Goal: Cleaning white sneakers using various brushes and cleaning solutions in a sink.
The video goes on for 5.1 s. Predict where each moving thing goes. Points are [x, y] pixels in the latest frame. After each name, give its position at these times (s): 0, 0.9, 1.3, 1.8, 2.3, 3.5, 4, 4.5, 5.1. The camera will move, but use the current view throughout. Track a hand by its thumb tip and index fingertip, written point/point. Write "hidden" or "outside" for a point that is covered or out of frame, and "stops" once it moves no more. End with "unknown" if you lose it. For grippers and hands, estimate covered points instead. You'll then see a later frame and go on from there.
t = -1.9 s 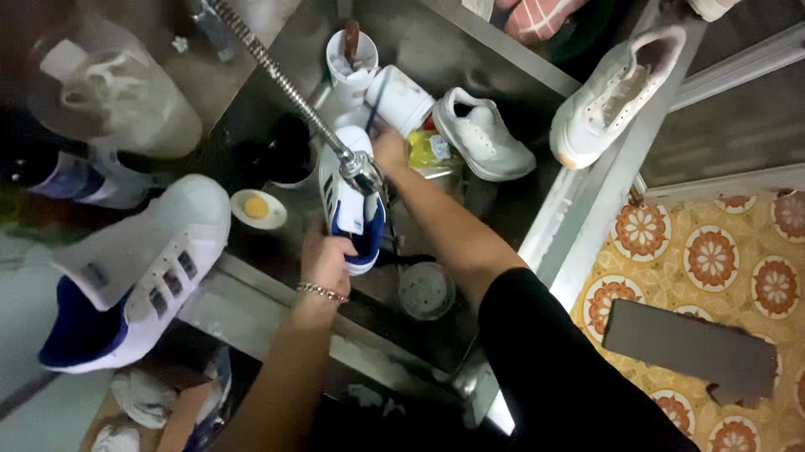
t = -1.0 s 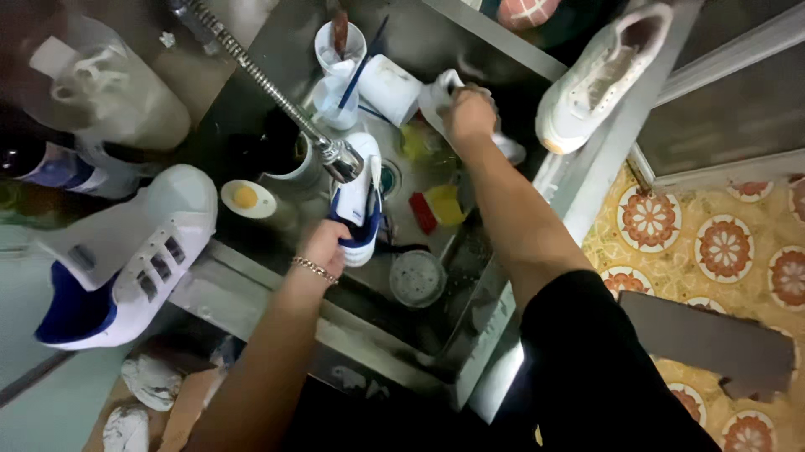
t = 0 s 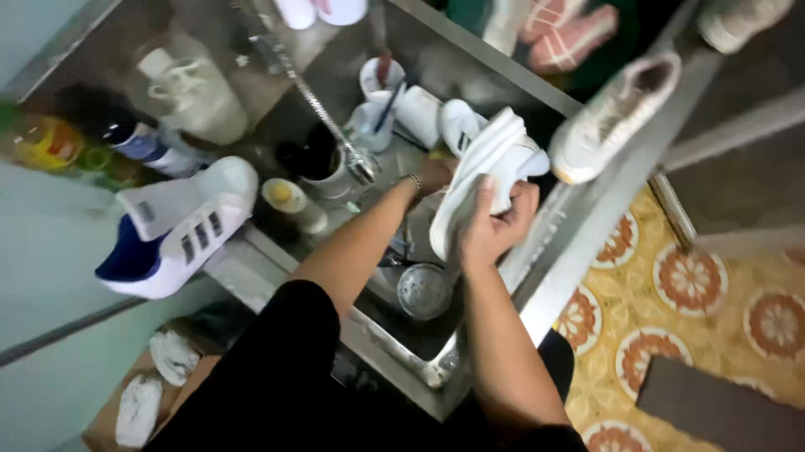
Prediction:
white sneaker with dark stripes and blue lining: [460, 129] [471, 154] stops
plain white sneaker: [484, 176] [383, 232] [373, 221] [383, 203] [373, 227] [394, 234] [406, 235] [386, 211] [352, 189]
left hand: [451, 154]/[449, 159] [333, 138]/[344, 122] [357, 176]/[366, 168] [373, 183]/[377, 183] [368, 171]/[384, 180] [370, 186]/[387, 193] [395, 193]/[384, 192] [342, 181]/[353, 172] [307, 158]/[308, 169]
right hand: [489, 179]/[494, 202] [394, 203]/[398, 206] [390, 192]/[398, 193] [397, 177]/[393, 176] [395, 202]/[381, 187] [409, 255]/[411, 234] [422, 255]/[417, 229] [408, 236]/[413, 206] [405, 174]/[379, 183]

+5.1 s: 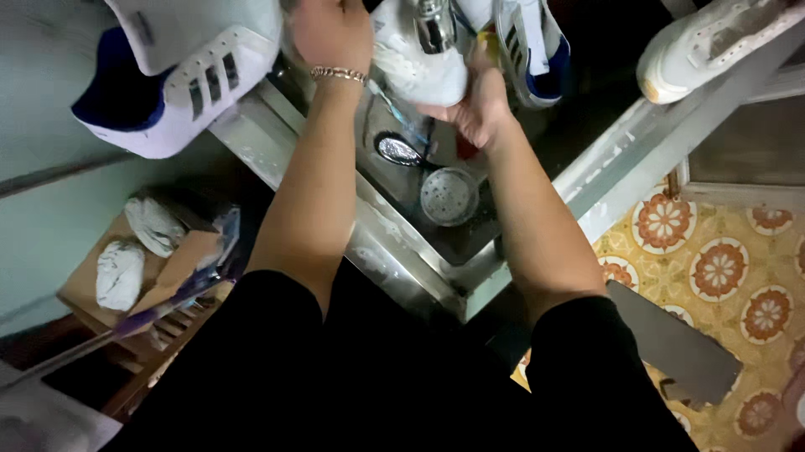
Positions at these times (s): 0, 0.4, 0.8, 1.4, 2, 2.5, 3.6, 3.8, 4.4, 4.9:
plain white sneaker: [413, 53] [426, 52] [479, 100] outside outside outside hidden hidden hidden hidden
left hand: outside/[350, 13] [346, 3]/outside [433, 27]/[440, 44] [466, 54]/[468, 60] [485, 34]/[486, 59] [484, 48]/[484, 63] outside [445, 42]/[437, 30] outside outside
right hand: [480, 45]/[436, 53] [476, 53]/[459, 51] [492, 134]/[508, 107] [588, 59]/[704, 16] outside outside [403, 105]/[423, 90] [465, 33]/[425, 58] [424, 55]/[423, 48] [471, 2]/[428, 18]

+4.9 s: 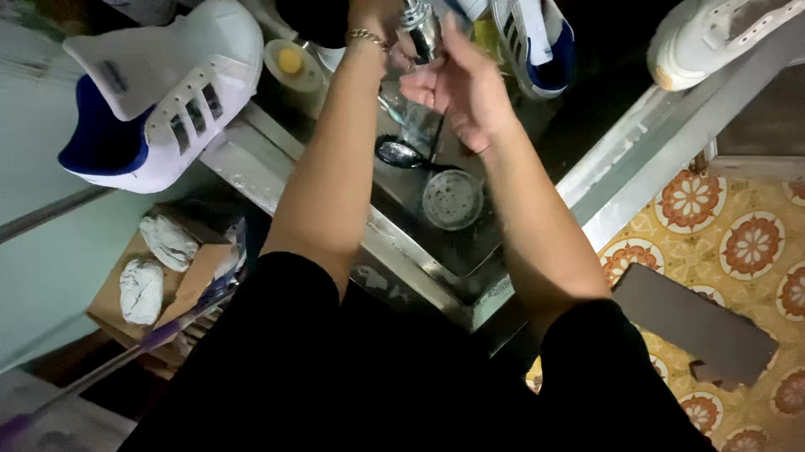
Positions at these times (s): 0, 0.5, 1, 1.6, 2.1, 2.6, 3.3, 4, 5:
crumpled grey wad of debris: hidden hidden hidden hidden [400, 83] [392, 85] [371, 123] [461, 134] [455, 113]
left hand: [393, 2]/[397, 4] outside [409, 11]/outside [373, 40]/[377, 2] [338, 144]/[320, 158] [300, 135]/[295, 152] [296, 132]/[291, 148] [297, 146]/[297, 152] [292, 156]/[297, 152]
right hand: [448, 25]/[408, 41] [514, 6]/[500, 4] outside [491, 9]/[485, 13] [403, 108]/[408, 73] [397, 98]/[405, 90] [374, 128]/[378, 105] [481, 83]/[466, 83] [466, 62]/[447, 66]

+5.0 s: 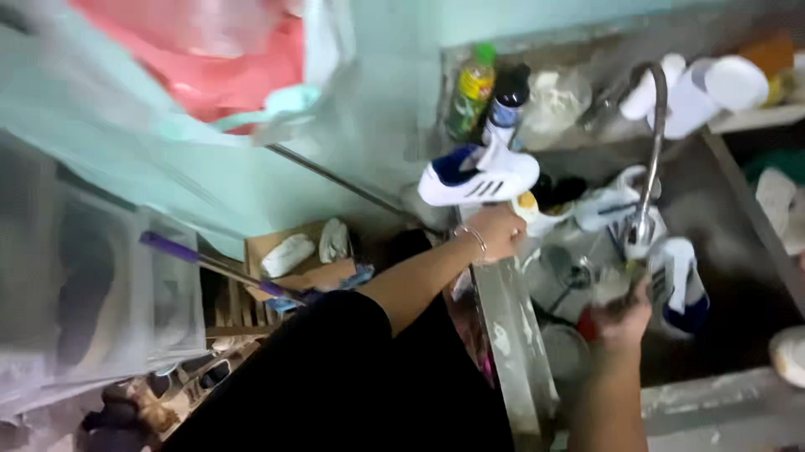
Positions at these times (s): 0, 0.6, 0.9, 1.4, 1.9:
crumpled grey wad of debris: [613, 289] [593, 324] [597, 320] [591, 330] [455, 17]
plastic trash bag with pink lining: [208, 60] [208, 60] [208, 60] [208, 60] [289, 10]
left hand: [517, 238]/[519, 239] [447, 239]/[444, 232] [317, 185]/[321, 185] [292, 125]/[250, 100] [248, 127]/[225, 146]
right hand: [644, 264]/[619, 265] [637, 289]/[613, 295] [629, 301]/[616, 306] [610, 290]/[640, 324] [411, 66]/outside

